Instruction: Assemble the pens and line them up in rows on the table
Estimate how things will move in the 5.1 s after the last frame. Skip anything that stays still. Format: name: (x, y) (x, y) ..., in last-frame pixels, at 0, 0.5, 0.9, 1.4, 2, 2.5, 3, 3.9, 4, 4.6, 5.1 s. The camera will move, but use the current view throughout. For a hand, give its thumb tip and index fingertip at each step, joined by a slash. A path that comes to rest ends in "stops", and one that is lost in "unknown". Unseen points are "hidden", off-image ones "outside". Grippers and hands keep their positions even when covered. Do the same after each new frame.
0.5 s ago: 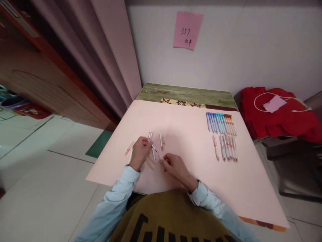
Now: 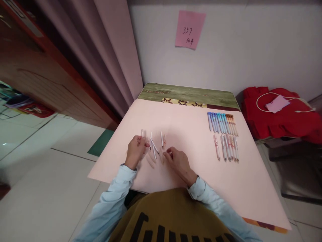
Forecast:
translucent pink pen barrel: (144, 137) (145, 142) (145, 146) (145, 146) (145, 146) (145, 146) (145, 146) hidden hidden hidden hidden
pink patterned pen: (217, 148) (217, 148) (217, 148) (217, 148) (217, 148) (214, 141) (160, 159) (152, 152) (152, 152) (154, 153) (155, 153)
left hand: (146, 138)/(145, 140) (155, 144)/(154, 150) (142, 144)/(142, 146) (138, 148)/(138, 149) (142, 147)/(141, 149) (136, 143)/(136, 144) (161, 154)/(165, 154) (152, 145)/(153, 147) (152, 144)/(153, 146) (154, 145)/(155, 146) (155, 146)/(156, 147)
right hand: (166, 153)/(167, 153) (167, 154)/(167, 156) (159, 157)/(158, 158) (163, 143)/(163, 144) (189, 125)/(189, 128) (214, 143)/(218, 147) (163, 157)/(161, 170) (162, 154)/(159, 166) (160, 158)/(161, 161) (161, 154)/(158, 163) (162, 153)/(159, 163)

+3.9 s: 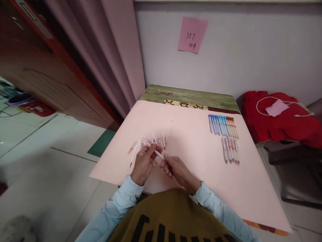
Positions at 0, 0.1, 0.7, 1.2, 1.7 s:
pink patterned pen: (156, 152) (156, 151) (158, 153) (159, 153) (145, 146)
left hand: (156, 145)/(156, 147) (156, 144)/(156, 146) (157, 145)/(158, 147) (158, 146)/(159, 147) (144, 140)/(144, 141)
right hand: (165, 154)/(162, 166) (163, 158)/(164, 161) (164, 154)/(161, 163) (165, 153)/(161, 164) (168, 157)/(171, 160)

